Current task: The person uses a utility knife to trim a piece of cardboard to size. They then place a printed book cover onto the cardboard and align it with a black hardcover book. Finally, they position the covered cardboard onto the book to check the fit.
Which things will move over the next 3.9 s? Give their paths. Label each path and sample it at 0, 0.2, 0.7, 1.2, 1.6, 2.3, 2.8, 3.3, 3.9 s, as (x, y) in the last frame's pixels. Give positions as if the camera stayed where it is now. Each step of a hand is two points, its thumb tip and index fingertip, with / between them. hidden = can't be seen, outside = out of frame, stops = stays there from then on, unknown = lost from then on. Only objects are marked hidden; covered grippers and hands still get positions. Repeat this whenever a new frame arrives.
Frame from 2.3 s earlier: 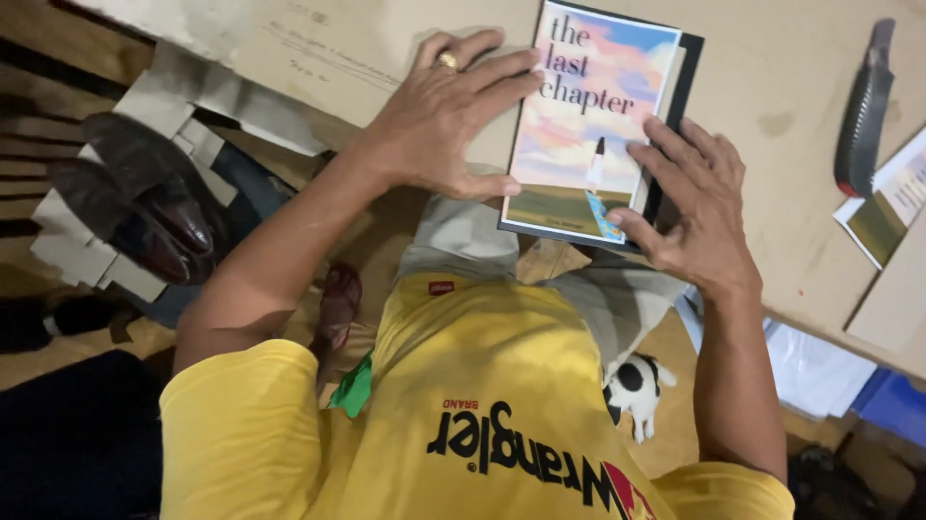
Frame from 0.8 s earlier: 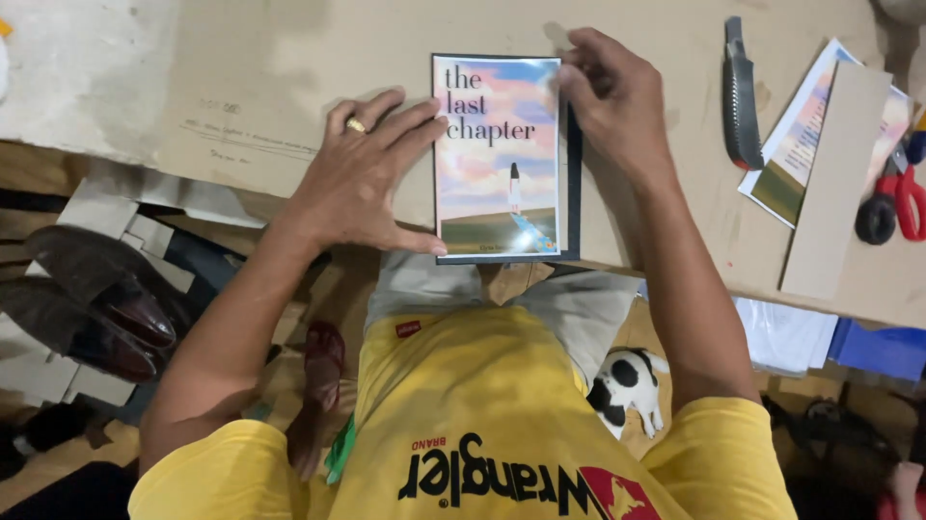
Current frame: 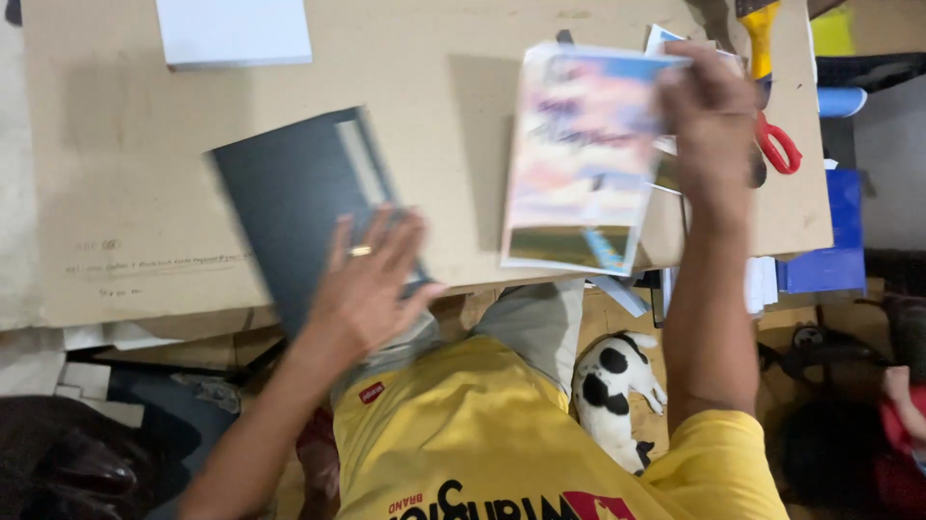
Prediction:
printed front cover titled 'the last chapter': (586, 159) (473, 173) (434, 177) (434, 177) (424, 184) (432, 177) stops
black hardcover book case: (315, 220) (211, 233) (196, 228) stops
cardboard strip: (566, 262) (566, 262) (706, 125) (737, 150) (489, 174) (458, 166) (465, 163) stops
left hand: (443, 288)/(426, 219) (367, 277)/(335, 214) (373, 249)/(385, 229) (420, 250)/(373, 255) (392, 178)/(390, 124) (398, 178)/(413, 142) (401, 177)/(422, 140) (405, 172)/(421, 132) (409, 173)/(422, 132)
right hand: (663, 75)/(657, 53) (525, 83)/(514, 68) (691, 173)/(719, 144) (751, 238)/(756, 219) (532, 255)/(548, 218) (464, 301)/(496, 263) (465, 299)/(504, 263) stops

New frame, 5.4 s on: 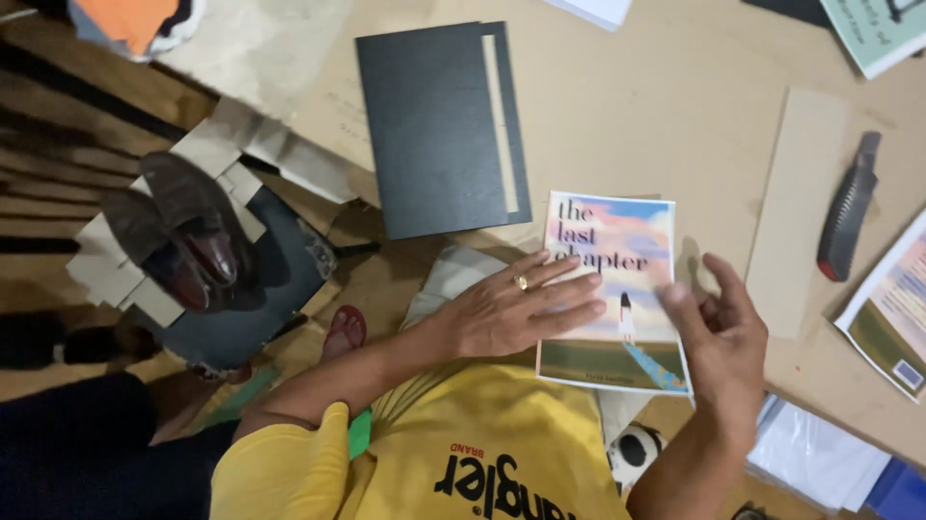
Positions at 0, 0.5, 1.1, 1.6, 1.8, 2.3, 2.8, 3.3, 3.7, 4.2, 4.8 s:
printed front cover titled 'the last chapter': (613, 292) (699, 321) (596, 322) (591, 317) stops
black hardcover book case: (443, 130) (532, 167) (628, 194) stops
left hand: (556, 310)/(598, 307) (534, 319)/(544, 232) (525, 307)/(558, 263) (519, 302)/(564, 258) (514, 302)/(565, 260) stops
right hand: (659, 291)/(699, 256) (739, 333)/(753, 307) (649, 325)/(667, 300) (647, 320)/(659, 296) stops

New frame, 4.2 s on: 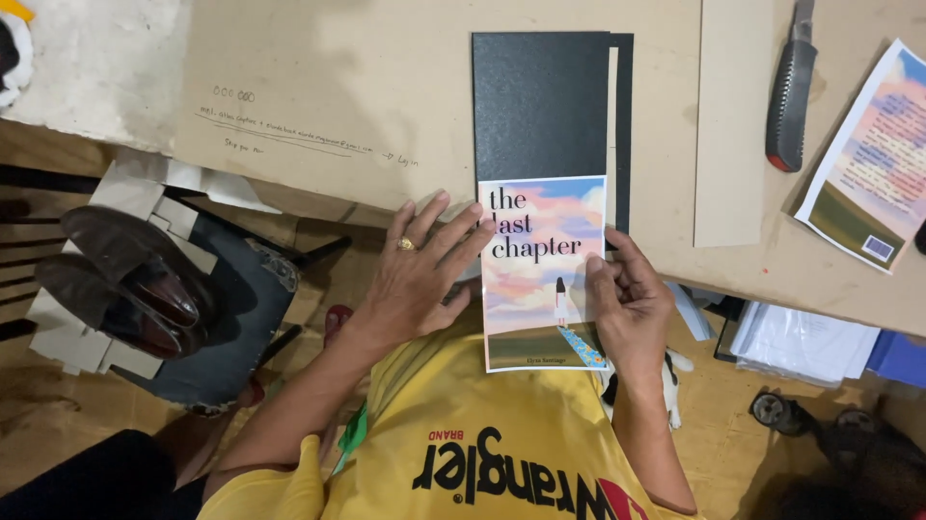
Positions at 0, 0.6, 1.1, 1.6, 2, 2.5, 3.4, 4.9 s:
printed front cover titled 'the last chapter': (544, 273) (545, 273) (543, 273) (544, 271) (541, 269) (543, 270) (543, 270) (598, 247)
left hand: (465, 281)/(498, 228) (467, 282)/(500, 226) (465, 283)/(497, 227) (466, 281)/(501, 226) (468, 281)/(500, 224) (465, 280)/(497, 224) (472, 281)/(496, 225) (495, 273)/(506, 215)
right hand: (599, 265)/(608, 236) (602, 263)/(611, 235) (600, 264)/(609, 236) (598, 263)/(609, 232) (598, 262)/(610, 233) (597, 264)/(613, 233) (597, 268)/(608, 239) (660, 258)/(681, 229)

